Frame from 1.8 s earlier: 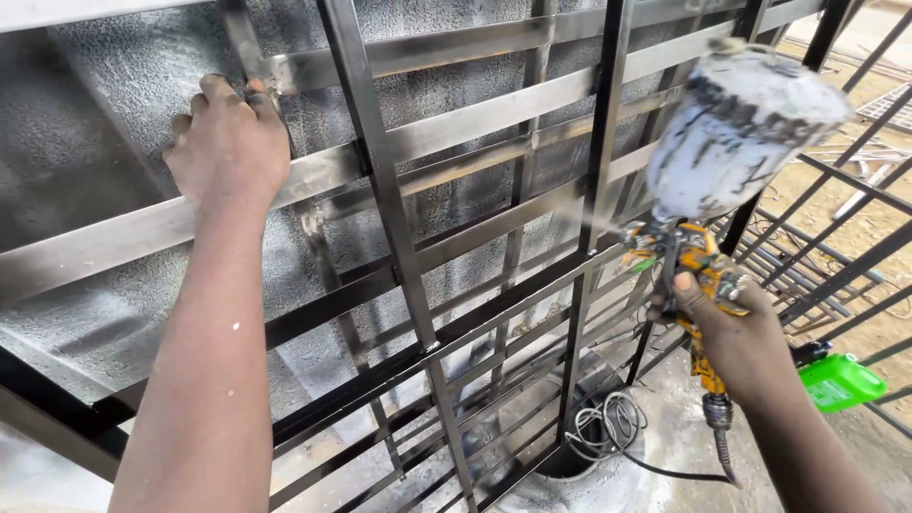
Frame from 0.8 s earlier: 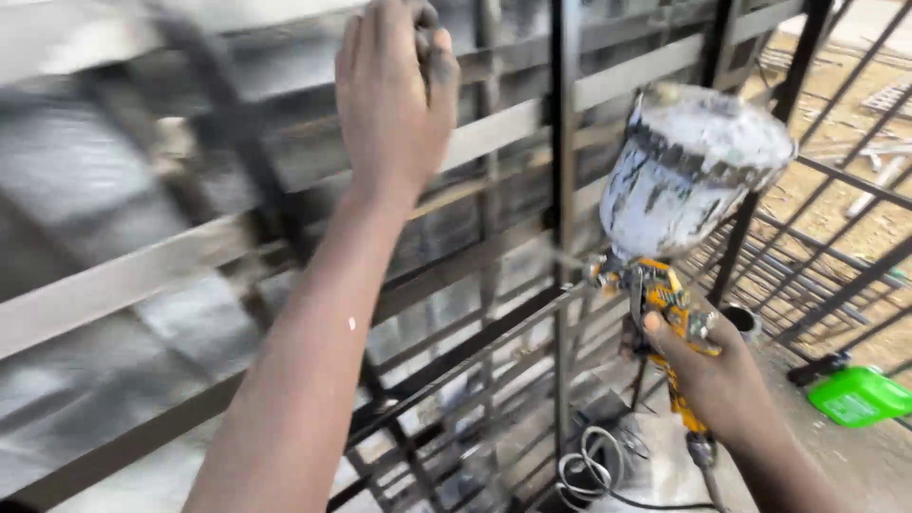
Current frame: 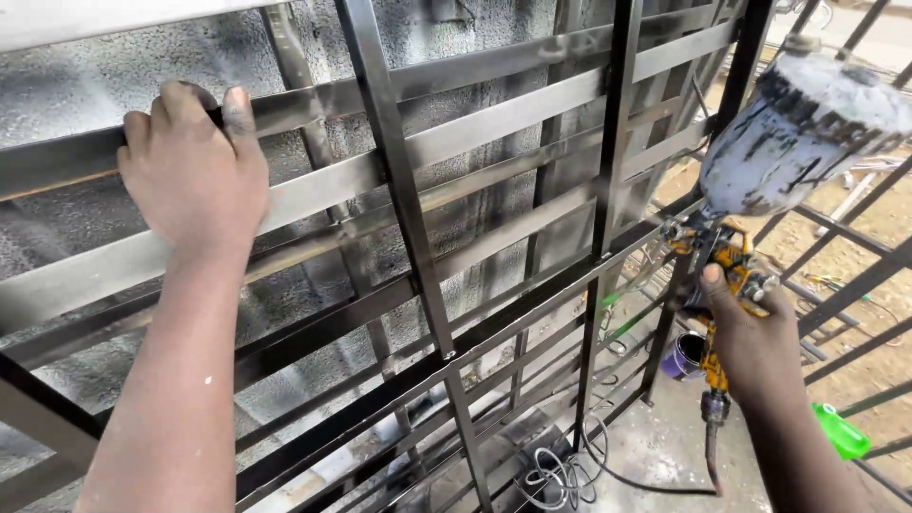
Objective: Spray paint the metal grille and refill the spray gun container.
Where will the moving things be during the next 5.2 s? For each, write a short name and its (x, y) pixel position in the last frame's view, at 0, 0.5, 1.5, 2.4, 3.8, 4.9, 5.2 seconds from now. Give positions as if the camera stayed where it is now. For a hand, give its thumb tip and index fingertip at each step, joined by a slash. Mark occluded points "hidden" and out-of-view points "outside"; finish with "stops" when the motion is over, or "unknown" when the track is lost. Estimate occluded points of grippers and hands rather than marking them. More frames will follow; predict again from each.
orange spray gun with white paint cup: (748, 228) (634, 295) (676, 317) (655, 337) (905, 153) (909, 122) (844, 132)
left hand: (230, 85)/(200, 112) (225, 85)/(197, 118) (222, 91)/(184, 114) (234, 93)/(208, 113) (486, 36)/(449, 55) (484, 36)/(444, 47) (485, 36)/(454, 55)
right hand: (707, 268)/(686, 282) (625, 363)/(598, 346) (659, 388)/(637, 378) (628, 401)/(612, 391) (859, 187)/(845, 206) (878, 160)/(871, 177) (831, 178)/(812, 188)

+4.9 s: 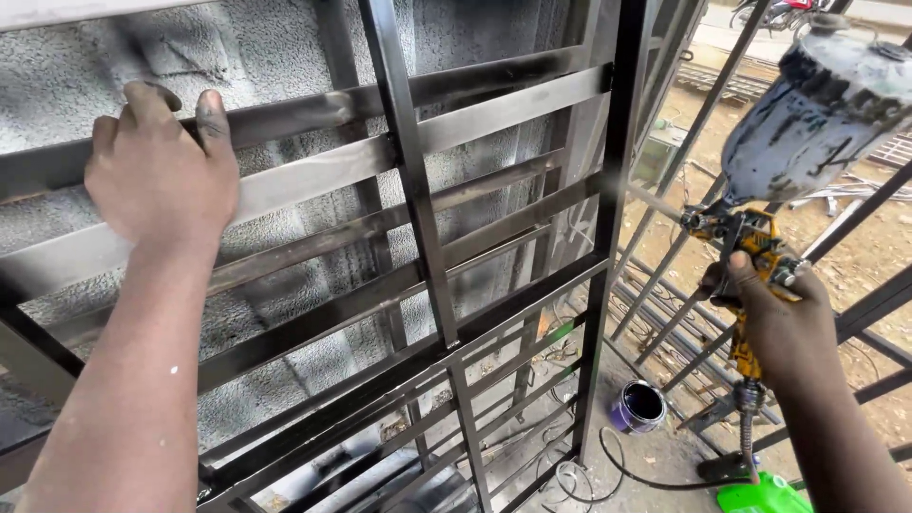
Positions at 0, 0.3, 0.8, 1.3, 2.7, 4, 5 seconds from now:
orange spray gun with white paint cup: (770, 211) (686, 220) (626, 239) (808, 84) (817, 99) (224, 311) (370, 349)
left hand: (209, 89)/(151, 102) (209, 88)/(168, 112) (211, 87)/(168, 110) (218, 97)/(176, 127) (222, 100)/(159, 98) outside outside
right hand: (732, 257)/(732, 274) (669, 280)/(655, 287) (625, 300)/(602, 321) (767, 141)/(750, 158) (765, 160)/(745, 196) (215, 447)/(226, 421) (334, 466)/(339, 451)

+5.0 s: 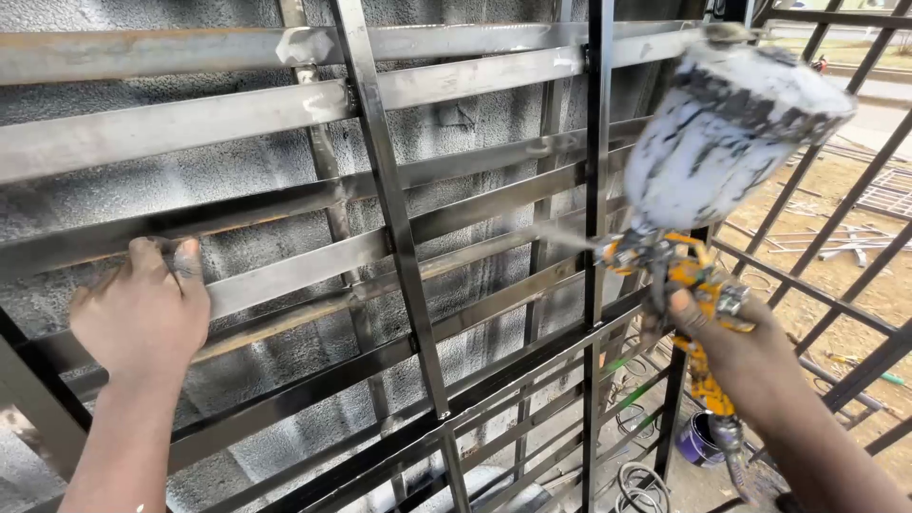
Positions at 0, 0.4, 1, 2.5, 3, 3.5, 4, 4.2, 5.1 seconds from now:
orange spray gun with white paint cup: (693, 231) (679, 217) (488, 209) (362, 415) (439, 393) (194, 505) outside outside outside
left hand: (182, 240)/(153, 276) (191, 247)/(162, 272) outside outside outside outside outside outside outside
right hand: (672, 293)/(649, 304) (668, 281)/(653, 292) (503, 279)/(491, 297) outside/(330, 482) (399, 473)/(394, 473) outside outside outside outside

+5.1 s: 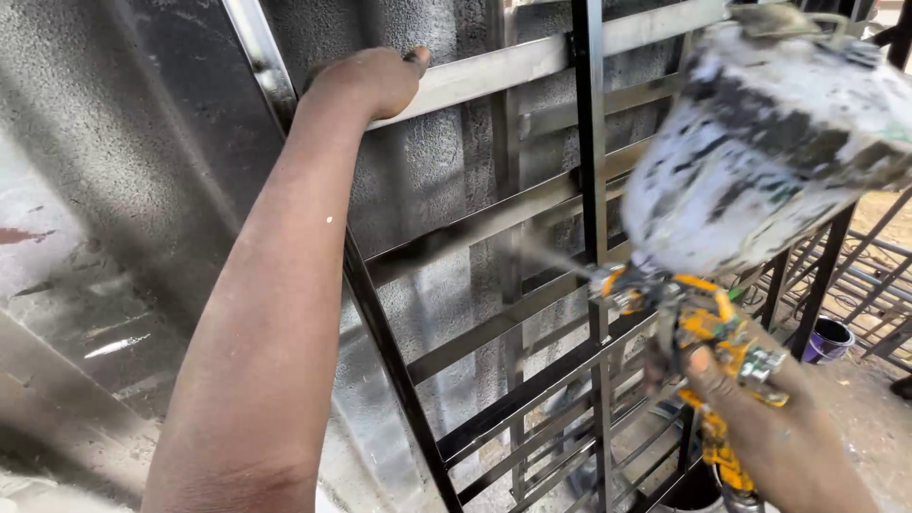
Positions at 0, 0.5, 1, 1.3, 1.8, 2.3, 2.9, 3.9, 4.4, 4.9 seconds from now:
orange spray gun with white paint cup: (712, 268) (732, 302) (699, 310) (743, 253) (604, 273) (868, 41) (677, 19) (826, 49) (644, 132) (784, 60)
left hand: (427, 47)/(393, 73) (432, 51)/(396, 70) (428, 48)/(397, 65) (426, 57)/(397, 59) (425, 59)/(391, 42) (485, 203)/(460, 184) (506, 258)/(457, 216) (513, 269)/(461, 217) (509, 267)/(462, 217) (511, 257)/(456, 216)
right hand: (691, 353)/(667, 322) (704, 379)/(683, 353) (678, 388)/(658, 357) (720, 316)/(681, 333) (620, 357)/(576, 329) (847, 74)/(809, 99) (672, 56)/(646, 124) (791, 120)/(807, 149) (652, 235)/(595, 236) (758, 122)/(740, 147)

